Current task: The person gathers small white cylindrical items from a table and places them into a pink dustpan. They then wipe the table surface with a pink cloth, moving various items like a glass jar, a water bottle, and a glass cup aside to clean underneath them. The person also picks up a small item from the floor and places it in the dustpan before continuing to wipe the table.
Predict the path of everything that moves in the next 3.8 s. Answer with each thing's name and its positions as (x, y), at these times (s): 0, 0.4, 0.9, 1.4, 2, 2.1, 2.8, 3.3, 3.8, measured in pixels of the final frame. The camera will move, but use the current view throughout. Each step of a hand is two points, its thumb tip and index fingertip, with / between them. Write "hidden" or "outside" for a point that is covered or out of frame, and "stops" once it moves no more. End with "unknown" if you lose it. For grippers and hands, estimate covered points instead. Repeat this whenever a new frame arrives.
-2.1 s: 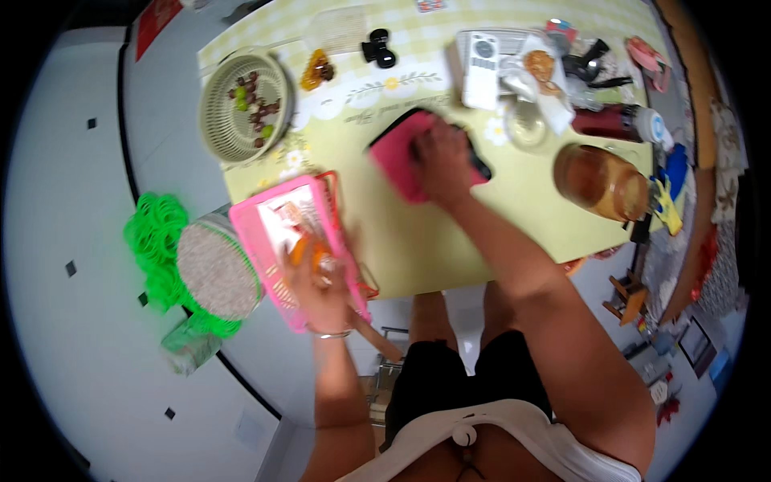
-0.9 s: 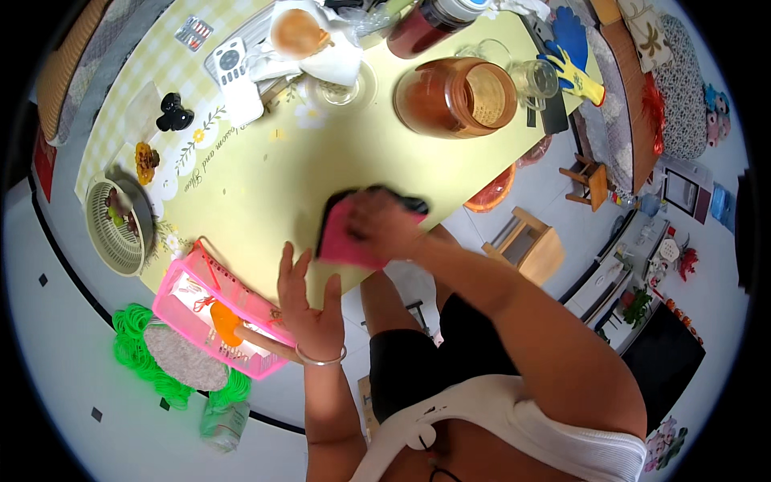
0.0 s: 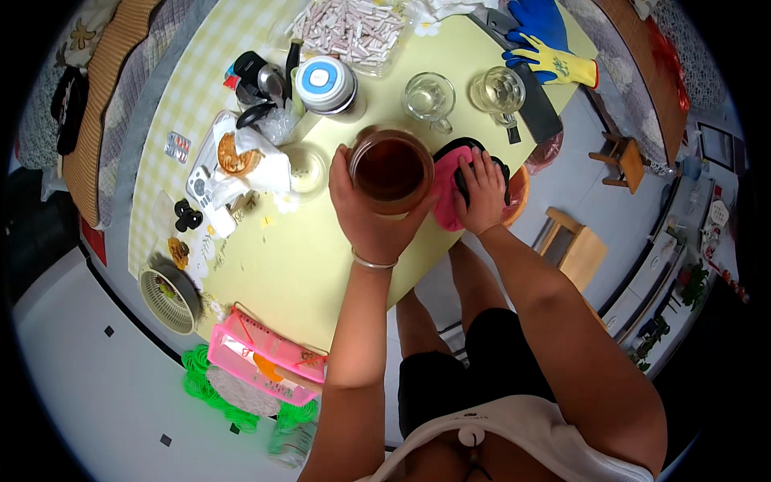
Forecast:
pink cloth with black trim: (464, 183) (460, 183) (456, 184) (374, 166) (413, 187) (420, 184) stops
large amber jar: (390, 170) (386, 168) (349, 234) (262, 253) stops
dark red thermos bottle: (339, 96) (339, 96) (339, 96) (339, 96) (336, 103) (341, 103) (380, 274) (378, 280) (387, 291)
white and blue thermos lid: (323, 82) (323, 82) (323, 82) (323, 82) (321, 83) (328, 80) (417, 195) (436, 228) (422, 246)
left hand: (432, 194)/(341, 149) (423, 195)/(343, 152) (383, 261)/(300, 240) (289, 268)/(223, 278) (378, 126)/(304, 108) (381, 104)/(310, 91) (394, 283)/(365, 253) (393, 298)/(369, 277) (399, 307)/(376, 279)
right hand: (460, 192)/(463, 157) (457, 194)/(461, 159) (459, 193)/(463, 159) (362, 187)/(352, 152) (416, 185)/(426, 136) (401, 162)/(416, 100) (418, 222)/(415, 163) (430, 229)/(428, 210) (411, 265)/(410, 232)

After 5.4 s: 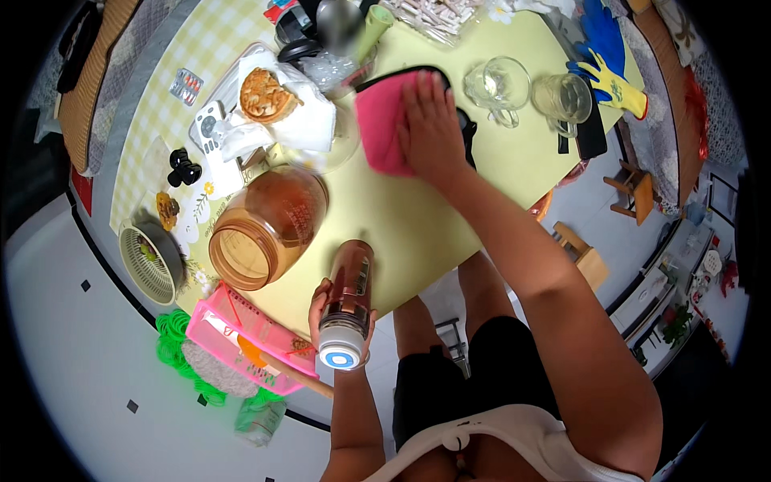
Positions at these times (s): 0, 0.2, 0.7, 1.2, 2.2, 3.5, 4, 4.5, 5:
pink cloth with black trim: (407, 120) (414, 107) (404, 77) (415, 83) (501, 182) (497, 183) (491, 74) (491, 132) (486, 151)
dark red thermos bottle: (349, 292) (351, 290) (352, 288) (352, 289) (385, 87) stops
white and blue thermos lid: (341, 351) (343, 351) (341, 350) (341, 350) (400, 62) stops
clear glass mug: (498, 86) (498, 86) (498, 86) (498, 86) (498, 86) (437, 132) (442, 179) (436, 54) (423, 48)
left hand: (379, 314)/(321, 292) (382, 310)/(328, 290) (382, 310)/(330, 290) (378, 308)/(327, 286) (494, 145)/(479, 136) (429, 181)/(432, 175) (433, 225)/(434, 214) (439, 97)/(442, 95) (562, 137)/(561, 139)
right hand: (406, 123)/(408, 87) (407, 103)/(394, 62) (401, 57)/(400, 25) (393, 81)/(398, 48) (475, 204)/(469, 177) (479, 204)/(471, 181) (456, 80)/(474, 48) (462, 158)/(466, 117) (465, 190)/(468, 150)

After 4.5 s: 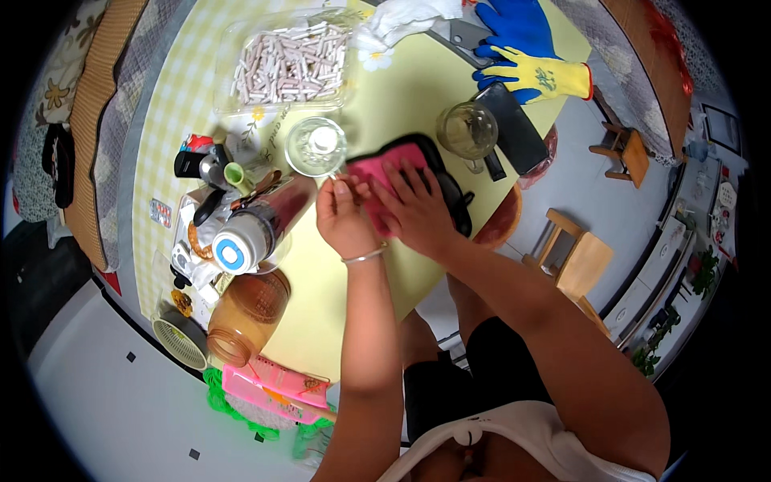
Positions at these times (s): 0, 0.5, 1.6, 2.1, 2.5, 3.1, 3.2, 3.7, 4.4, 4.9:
pink cloth with black trim: (404, 188) (406, 206) (429, 181) (398, 184) (400, 189) (415, 192) (415, 192) (415, 192) (415, 192) (438, 138)
yellowish glass mug: (466, 130) (467, 133) (390, 68) stops
thin black strip: (494, 166) (494, 166) (494, 166) (506, 185) hidden hidden hidden hidden hidden hidden
black smartphone: (513, 128) (513, 128) (513, 128) (513, 128) (513, 128) (513, 128) (513, 124) (529, 70) (526, 41) (536, 50)
left hand: (336, 183)/(342, 176) (483, 166)/(487, 165) (397, 99)/(406, 108) (483, 187)/(478, 178) (510, 212)/(499, 201) (453, 185)/(436, 164) (424, 204)/(392, 182) (407, 228)/(371, 207) stops
right hand: (388, 217)/(378, 181) (398, 244)/(389, 210) (394, 215)/(391, 186) (391, 214)/(383, 181) (392, 219)/(383, 184) (502, 190)/(529, 154) (510, 170)/(538, 131) (531, 107)/(559, 73) (525, 87)/(546, 40) (435, 181)/(425, 150)

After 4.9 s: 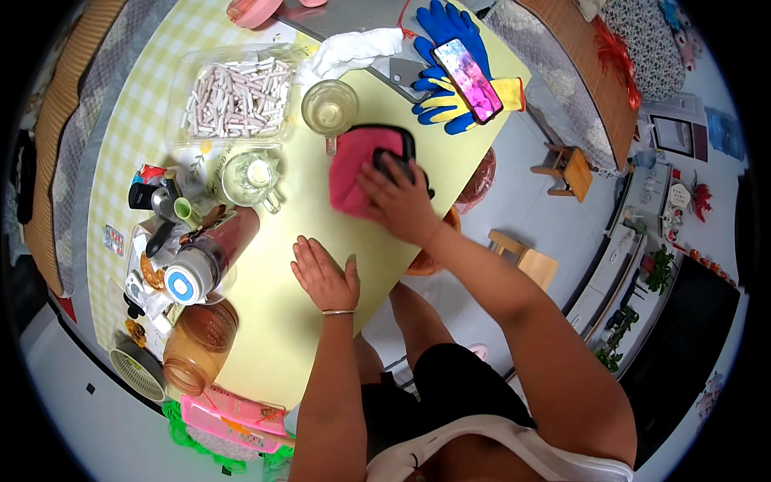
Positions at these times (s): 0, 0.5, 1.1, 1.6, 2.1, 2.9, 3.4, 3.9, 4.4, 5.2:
pink cloth with black trim: (373, 171) (464, 188) (386, 217) (275, 324) (305, 340) (282, 326) (193, 346) (194, 346) (196, 342) (194, 358)
pink plastic basket: (236, 417) (236, 417) (236, 417) (236, 417) (236, 417) (236, 417) (228, 415) (234, 413) (279, 446) (282, 442)
orange mallet with wooden handle: (251, 431) (251, 431) (251, 431) (251, 431) (251, 431) (251, 431) (246, 433) (250, 434) (298, 461) (301, 457)
left hand: (350, 257)/(311, 239) (352, 255)/(317, 235) (357, 252)/(321, 230) (364, 383)/(346, 371) (373, 401)/(367, 396) (374, 399)/(369, 394) (289, 435)/(287, 418) (290, 429)/(283, 414) (342, 459)/(334, 443) (346, 455)/(337, 440)
right hand: (371, 212)/(361, 183) (470, 210)/(466, 190) (390, 224)/(374, 197) (294, 331)/(280, 320) (320, 354)/(304, 340) (296, 335)/(274, 315) (208, 351)/(189, 338) (212, 348)/(190, 336) (212, 343)/(190, 332) (220, 375)/(206, 366)

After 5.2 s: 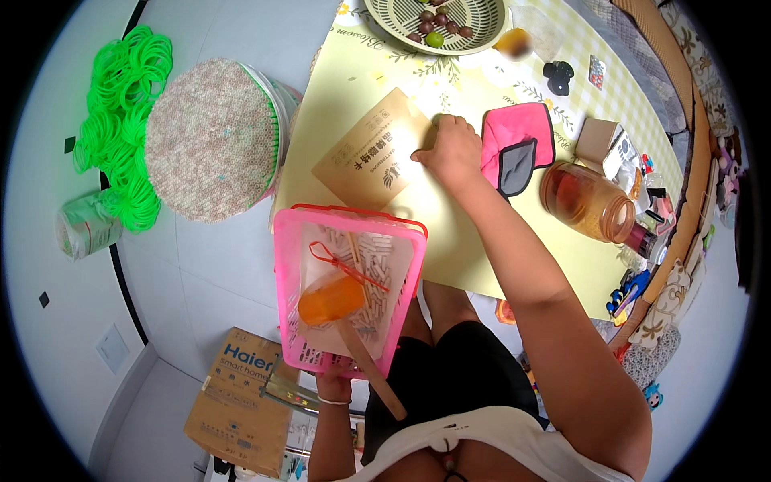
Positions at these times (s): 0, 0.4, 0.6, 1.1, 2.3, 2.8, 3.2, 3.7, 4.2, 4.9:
pink cloth with black trim: (516, 145) (516, 145) (516, 145) (516, 145) (512, 150) (370, 174) (357, 110) (470, 145) (342, 179) (504, 135)
pink plastic basket: (346, 287) (346, 284) (376, 274) (397, 255) (377, 249) (346, 289) (340, 316) (276, 311) (269, 286) (366, 165)
orange mallet with wooden handle: (347, 331) (345, 329) (359, 321) (376, 303) (360, 298) (333, 330) (326, 357) (289, 356) (288, 339) (374, 218)
brown paper card: (376, 151) (408, 187) (412, 196) hidden hidden hidden hidden hidden hidden hidden
left hand: (342, 368)/(334, 339) (339, 366)/(330, 339) (341, 356)/(333, 329) (348, 332)/(346, 302) (324, 333)/(332, 296) (310, 369)/(315, 334) (305, 385)/(308, 351) (283, 386)/(286, 350) (281, 378)/(285, 343) (322, 271)/(333, 238)
right hand: (423, 153)/(442, 133) (445, 187)/(442, 186) (441, 206)/(438, 203) (448, 204)/(436, 204) (525, 161)/(544, 141) (364, 209)/(350, 173) (336, 121)/(339, 81) (462, 147)/(465, 116) (327, 206)/(328, 170) (495, 133)/(515, 110)

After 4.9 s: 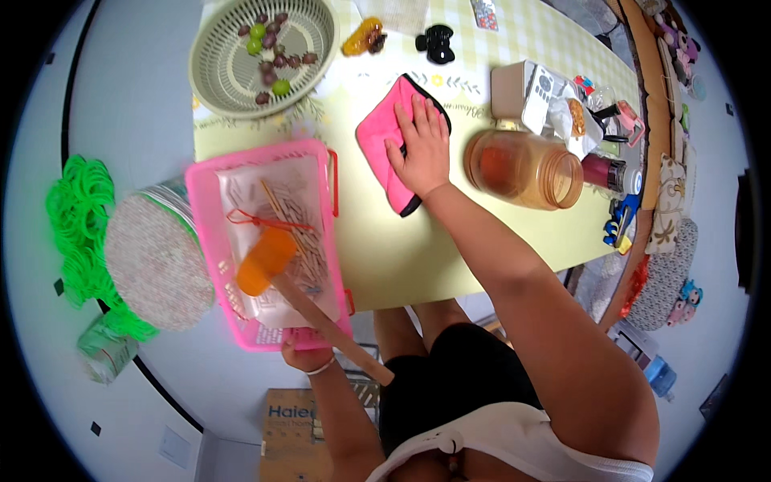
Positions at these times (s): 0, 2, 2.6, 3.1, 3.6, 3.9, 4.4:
pink cloth with black trim: (401, 139) (547, 228) (563, 235) (562, 248) (561, 222) (500, 216) (506, 222)
left hand: (287, 340)/(287, 306) (417, 283)/(392, 251) (420, 282)/(388, 247) (417, 283)/(393, 249) (430, 289)/(402, 254) (444, 289)/(405, 250) (533, 202)/(510, 145)
right hand: (391, 141)/(401, 106) (555, 231)/(563, 221) (563, 235)/(572, 227) (563, 250)/(576, 238) (557, 212)/(578, 210) (498, 228)/(514, 200) (499, 232)/(514, 205)

